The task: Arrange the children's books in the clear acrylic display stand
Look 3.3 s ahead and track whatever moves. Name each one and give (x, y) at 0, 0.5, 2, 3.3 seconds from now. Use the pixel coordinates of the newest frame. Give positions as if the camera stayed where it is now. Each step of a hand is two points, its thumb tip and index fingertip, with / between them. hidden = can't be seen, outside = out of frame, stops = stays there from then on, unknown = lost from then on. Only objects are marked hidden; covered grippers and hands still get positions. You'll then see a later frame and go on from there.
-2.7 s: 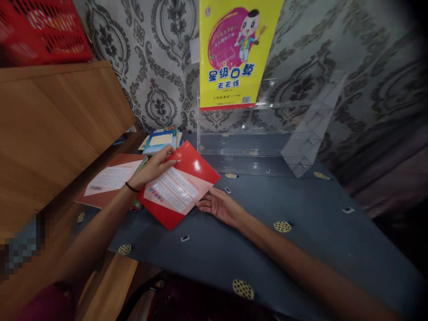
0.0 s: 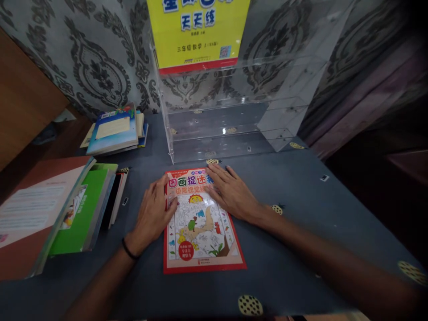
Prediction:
left hand: (174, 196)/(170, 174) (183, 205)/(190, 188) (188, 207)/(187, 187) (173, 208)/(170, 185)
right hand: (206, 187)/(202, 169) (207, 187)/(202, 171) (208, 187)/(202, 172) (184, 293)/(166, 262)

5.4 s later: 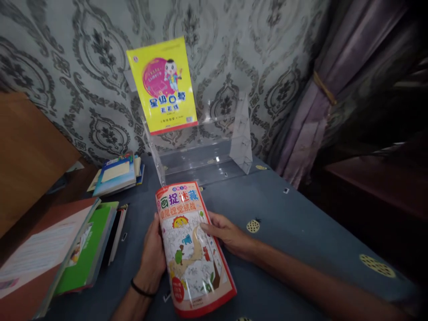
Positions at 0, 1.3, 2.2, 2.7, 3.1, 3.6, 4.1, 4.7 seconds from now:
red-bordered hidden-picture book: (191, 246) (187, 228) (186, 226) (186, 218) (195, 175) (155, 35) (157, 63) (165, 92)
right hand: (201, 228)/(188, 219) (210, 227)/(195, 224) (210, 229)/(195, 222) (209, 212)/(201, 210) (218, 167)/(215, 168) (191, 46)/(186, 45) (183, 67)/(180, 67) (186, 89)/(186, 92)

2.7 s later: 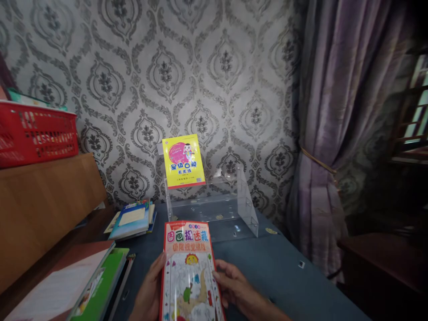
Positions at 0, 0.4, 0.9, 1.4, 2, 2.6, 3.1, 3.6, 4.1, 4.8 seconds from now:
red-bordered hidden-picture book: (190, 276) (200, 230) (182, 139) (181, 146) (183, 160) stops
right hand: (212, 272)/(205, 271) (218, 226)/(217, 226) (201, 143)/(198, 142) (196, 148)/(194, 148) (198, 159)/(198, 161) (199, 162)/(199, 158) (201, 163)/(200, 161) (200, 163)/(201, 160) (201, 165)/(200, 161) (201, 166)/(200, 165)

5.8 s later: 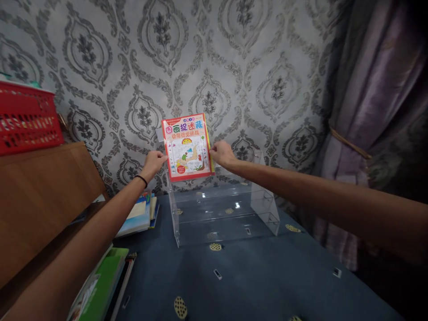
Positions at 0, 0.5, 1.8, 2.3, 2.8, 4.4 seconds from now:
left hand: (167, 157)/(164, 162) (169, 155)/(166, 158) (170, 156)/(166, 159) (171, 158)/(165, 160) (169, 157)/(165, 160) (161, 154)/(166, 153)

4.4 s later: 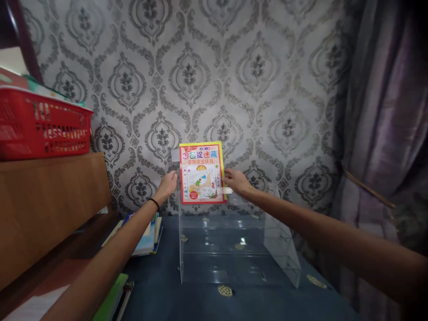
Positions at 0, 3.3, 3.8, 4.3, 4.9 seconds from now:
brown-bordered hidden-picture book: (50, 294) (50, 294) (50, 294) outside outside
left hand: (176, 174)/(180, 174) (147, 226)/(150, 215) (55, 297)/(61, 286) outside/(35, 310) outside
right hand: (222, 180)/(218, 173) (221, 259)/(208, 258) outside outside outside

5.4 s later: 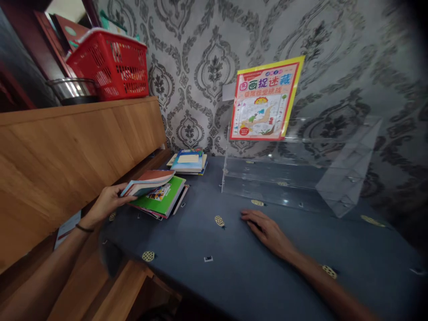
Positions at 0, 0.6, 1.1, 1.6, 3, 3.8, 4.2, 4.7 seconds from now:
brown-bordered hidden-picture book: (148, 182) (163, 186) (180, 202) (215, 207) (235, 240) (232, 241) (220, 238) (222, 237)
left hand: (137, 196)/(135, 192) (163, 206)/(160, 211) (175, 225)/(169, 228) (221, 168)/(208, 174) (219, 225)/(214, 206) (221, 224)/(221, 203) (225, 220)/(225, 212) (223, 220)/(225, 210)
right hand: (247, 221)/(240, 221) (214, 226)/(206, 205) (198, 211)/(188, 204) (233, 224)/(229, 230) (236, 220)/(236, 206) (244, 214)/(240, 209) (249, 232)/(246, 231) (238, 215)/(228, 206)

